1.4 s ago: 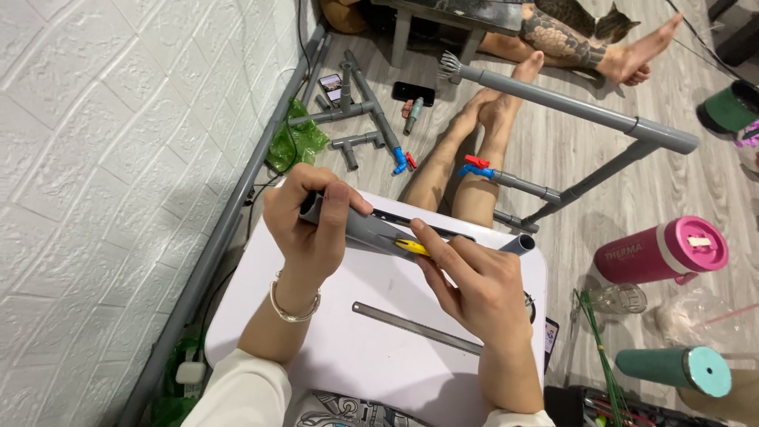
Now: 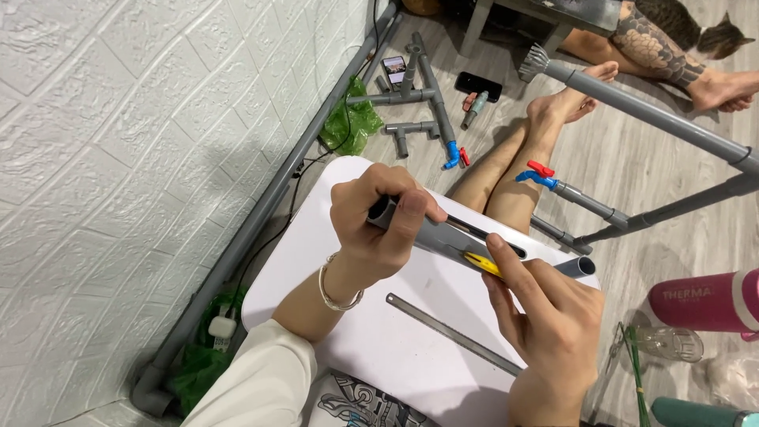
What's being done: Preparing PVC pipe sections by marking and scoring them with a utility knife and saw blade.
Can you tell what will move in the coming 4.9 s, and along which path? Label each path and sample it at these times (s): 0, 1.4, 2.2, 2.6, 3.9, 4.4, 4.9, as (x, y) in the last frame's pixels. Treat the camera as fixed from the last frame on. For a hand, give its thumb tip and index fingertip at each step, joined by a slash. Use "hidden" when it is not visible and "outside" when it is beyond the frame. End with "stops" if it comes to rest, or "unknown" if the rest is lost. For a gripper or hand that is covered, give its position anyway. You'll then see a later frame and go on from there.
grey PVC pipe section: (448, 241) (452, 249) (459, 252) (457, 250) (461, 248) stops
yellow utility knife: (486, 264) (504, 278) (496, 282) (496, 280) (493, 276) stops
left hand: (424, 197)/(416, 205) (438, 224)/(421, 224) (443, 233)/(427, 230) (440, 232)/(424, 230) (442, 222)/(432, 221) (438, 218)/(427, 219) (437, 212)/(428, 219)
right hand: (496, 268)/(497, 235) (507, 270)/(517, 247) (498, 272)/(513, 252) stops

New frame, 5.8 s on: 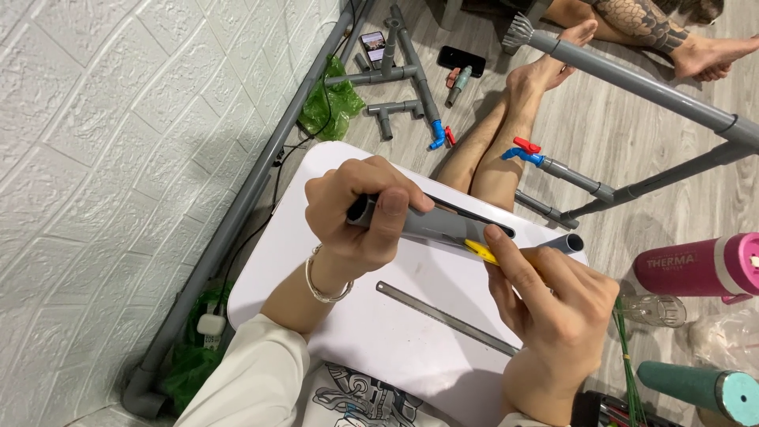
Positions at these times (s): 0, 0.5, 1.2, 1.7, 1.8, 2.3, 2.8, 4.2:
left hand: (403, 193)/(397, 198) (396, 193)/(391, 197) (403, 193)/(397, 198) (404, 192)/(398, 197) (404, 191)/(398, 197) (406, 189)/(401, 193) (411, 191)/(404, 196) (417, 187)/(413, 195)

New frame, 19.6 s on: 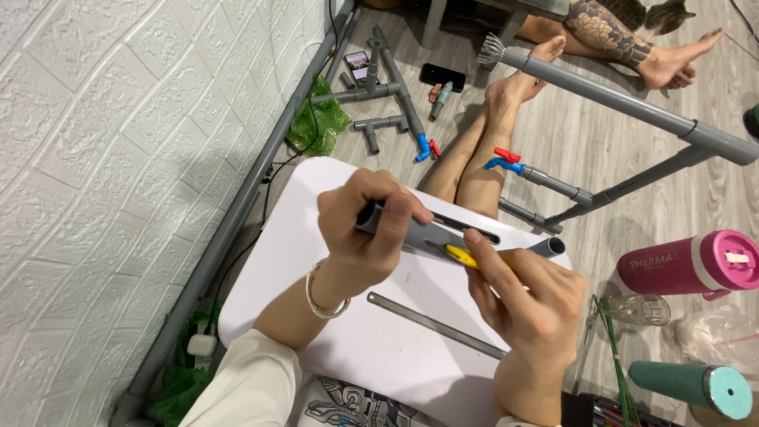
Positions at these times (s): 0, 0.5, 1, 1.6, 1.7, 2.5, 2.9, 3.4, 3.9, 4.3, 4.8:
grey PVC pipe section: (429, 236) (430, 236) (429, 235) (429, 234) (427, 234) (432, 239) (433, 239) (433, 235) (436, 236) (502, 217) (570, 204)
yellow utility knife: (464, 257) (463, 256) (467, 257) (470, 257) (468, 257) (466, 259) (466, 260) (473, 258) (474, 258) (515, 256) (535, 241)
left hand: (409, 199)/(400, 205) (411, 201)/(402, 207) (404, 197)/(397, 205) (400, 197)/(394, 203) (398, 196)/(391, 201) (411, 203)/(402, 209) (413, 205)/(405, 210) (406, 202)/(397, 208) (408, 205)/(399, 210) (434, 208)/(419, 196) (476, 245)/(508, 176)
right hand: (476, 253)/(476, 233) (475, 253)/(476, 234) (479, 253)/(476, 233) (484, 255)/(481, 233) (480, 253)/(479, 233) (477, 254)/(477, 236) (477, 256)/(477, 236) (485, 256)/(481, 234) (484, 256)/(485, 234) (513, 265)/(530, 228) (527, 244)/(552, 219)

